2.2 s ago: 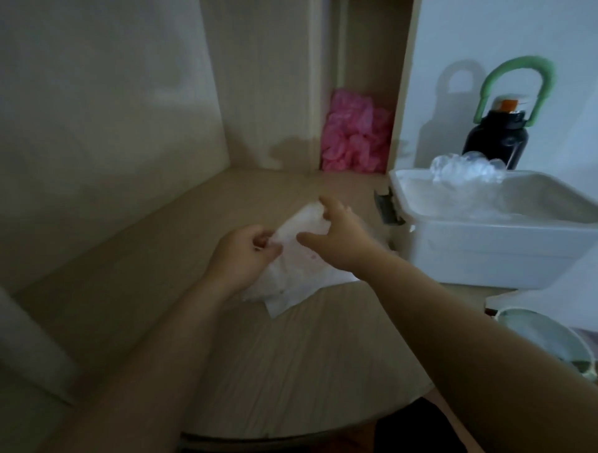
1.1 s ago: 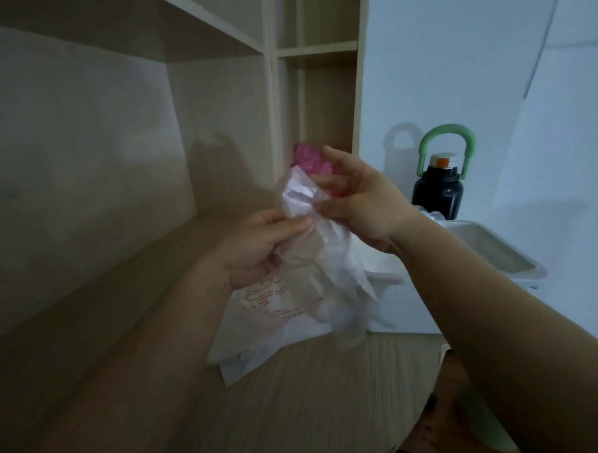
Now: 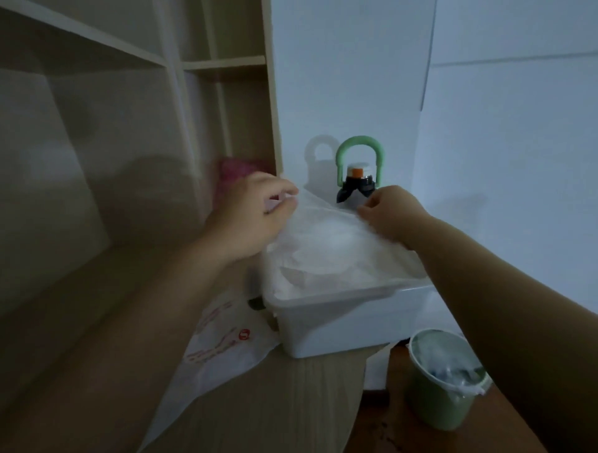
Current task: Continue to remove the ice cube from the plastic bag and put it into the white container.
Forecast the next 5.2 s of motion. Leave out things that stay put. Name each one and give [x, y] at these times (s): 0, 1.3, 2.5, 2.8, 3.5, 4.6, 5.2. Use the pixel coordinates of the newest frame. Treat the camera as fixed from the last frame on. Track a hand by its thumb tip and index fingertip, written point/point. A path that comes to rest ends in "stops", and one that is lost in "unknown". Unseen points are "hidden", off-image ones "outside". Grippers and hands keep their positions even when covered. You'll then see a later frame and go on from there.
white plastic packet with red print: [217, 350] [217, 350] [217, 350] [207, 349] [234, 350] stops
clear plastic glove: [327, 241] [361, 247] [361, 247] [361, 247] [361, 247] hidden hidden
clear plastic glove: hidden hidden [148, 356] [143, 342] [133, 301] [339, 266] [338, 266]
left hand: [291, 196]/[296, 185] [190, 263]/[198, 249] [150, 374]/[142, 370] [115, 326]/[117, 330] [123, 237]/[128, 212] [325, 233]/[341, 191] [304, 288]/[309, 289]
right hand: [360, 207]/[362, 216] [211, 251]/[216, 249] [144, 337]/[168, 318] [179, 325]/[186, 343] [156, 204]/[155, 238] [357, 261]/[355, 213] [372, 289]/[363, 282]

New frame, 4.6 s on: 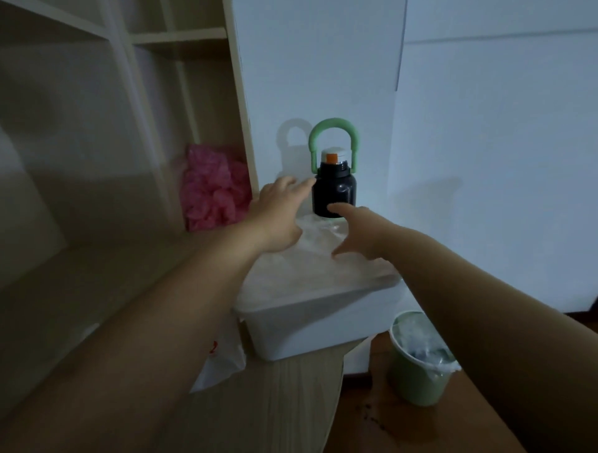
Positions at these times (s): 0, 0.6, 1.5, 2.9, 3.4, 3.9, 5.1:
clear plastic glove: [313, 260] [313, 259] [323, 259] [312, 258] [317, 254] [299, 260] [313, 254]
left hand: [297, 225]/[312, 178] [276, 285]/[283, 284] [150, 280]/[162, 265] [303, 244]/[294, 256] [304, 280]/[292, 281] [262, 244]/[263, 251] [295, 263]/[289, 289]
right hand: [332, 253]/[328, 201] [348, 281]/[340, 273] [184, 240]/[193, 255] [336, 272]/[324, 261] [342, 249]/[343, 248] [341, 206]/[344, 222] [339, 241]/[345, 265]

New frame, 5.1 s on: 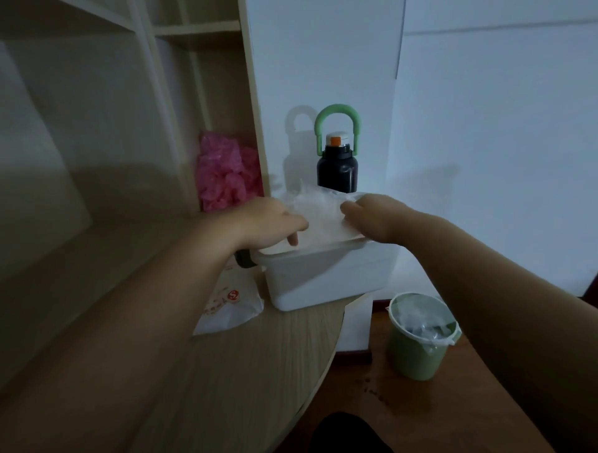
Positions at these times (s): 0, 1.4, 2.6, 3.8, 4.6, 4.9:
white plastic packet with red print: [229, 301] [229, 301] [229, 301] [219, 287] [214, 307] [214, 307]
clear plastic glove: [320, 217] [308, 219] [318, 228] [318, 228] [318, 228] hidden
clear plastic glove: hidden hidden hidden [144, 306] [91, 266] [176, 220]
left hand: [305, 222]/[299, 244] [344, 252]/[320, 243] [295, 232]/[301, 232] [139, 323]/[141, 327] [102, 202]/[100, 198] [168, 172]/[164, 165]
right hand: [341, 204]/[347, 227] [347, 173]/[326, 162] [344, 210]/[335, 211] [173, 289]/[172, 306] [125, 173]/[131, 202] [185, 183]/[192, 191]

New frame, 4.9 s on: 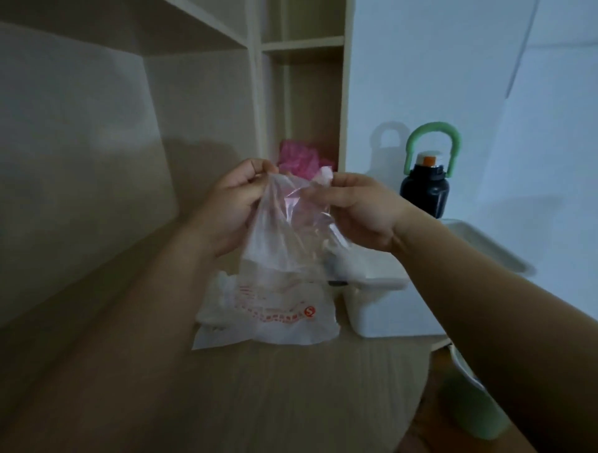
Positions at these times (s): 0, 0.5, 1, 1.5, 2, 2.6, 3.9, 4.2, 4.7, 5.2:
white plastic packet with red print: [273, 316] [273, 316] [273, 316] [273, 316] [273, 316] [284, 304] [283, 318] stops
clear plastic glove: [290, 234] [398, 258] [414, 256] [402, 254] [402, 254] [402, 254] [402, 254] hidden hidden hidden
clear plastic glove: hidden hidden hidden hidden hidden [232, 293] [272, 251] [347, 219] [415, 252] [405, 257]
left hand: [278, 183]/[280, 177] [371, 200]/[368, 179] [387, 278]/[398, 271] [356, 220]/[357, 224] [209, 294]/[216, 285] [224, 314]/[227, 317] [254, 199]/[258, 200] [323, 187]/[324, 168] [401, 271]/[397, 264] [401, 256]/[396, 255]
right hand: [298, 197]/[296, 204] [437, 226]/[439, 201] [422, 262]/[413, 254] [415, 198]/[401, 196] [234, 300]/[246, 271] [258, 283]/[257, 306] [271, 207]/[267, 220] [369, 200]/[369, 189] [441, 221]/[449, 192] [422, 253]/[423, 245]

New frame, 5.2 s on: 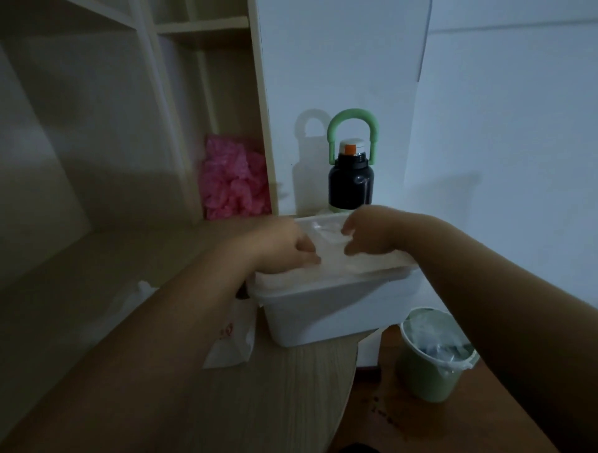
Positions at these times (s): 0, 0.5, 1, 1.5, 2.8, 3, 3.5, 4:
white plastic packet with red print: [230, 336] [230, 336] [225, 312] [220, 330] stops
clear plastic glove: hidden hidden [144, 315] [102, 309] [308, 235] [320, 241] [334, 252] [311, 252]
left hand: [318, 255]/[316, 253] [112, 295]/[121, 284] [132, 343]/[133, 346] [39, 275]/[39, 275] [290, 212]/[280, 189] [297, 202]/[279, 180] [318, 277]/[318, 242] [301, 237]/[304, 232]
right hand: [342, 248]/[346, 238] [126, 287]/[138, 274] [172, 306]/[171, 331] [139, 250]/[148, 254] [328, 202]/[328, 188] [367, 232]/[373, 204] [351, 269]/[342, 241] [316, 226]/[316, 208]

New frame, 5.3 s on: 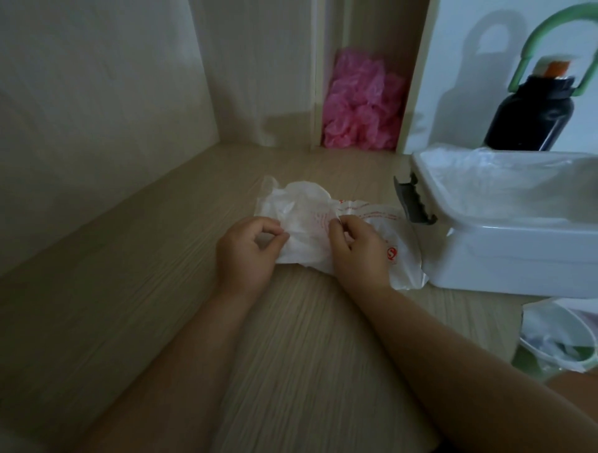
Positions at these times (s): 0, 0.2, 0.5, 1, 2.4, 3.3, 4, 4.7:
white plastic packet with red print: [353, 239] [352, 239] [350, 239] [347, 240] [341, 258] [341, 258] [341, 258] [351, 239]
clear plastic glove: [297, 217] [297, 219] [290, 224] [278, 235] [399, 142] [507, 201] [505, 187] [505, 187]
left hand: [283, 237]/[281, 236] [277, 226]/[275, 228] [278, 217]/[256, 208] [274, 229]/[257, 213] [409, 86]/[405, 78] [491, 219]/[495, 214] [284, 191]/[287, 181] [270, 233]/[270, 231]
right hand: [335, 219]/[331, 239] [337, 217]/[330, 234] [328, 222]/[322, 235] [318, 231]/[315, 234] [504, 75]/[514, 92] [546, 235]/[531, 226] [316, 182]/[318, 184] [317, 216]/[318, 237]

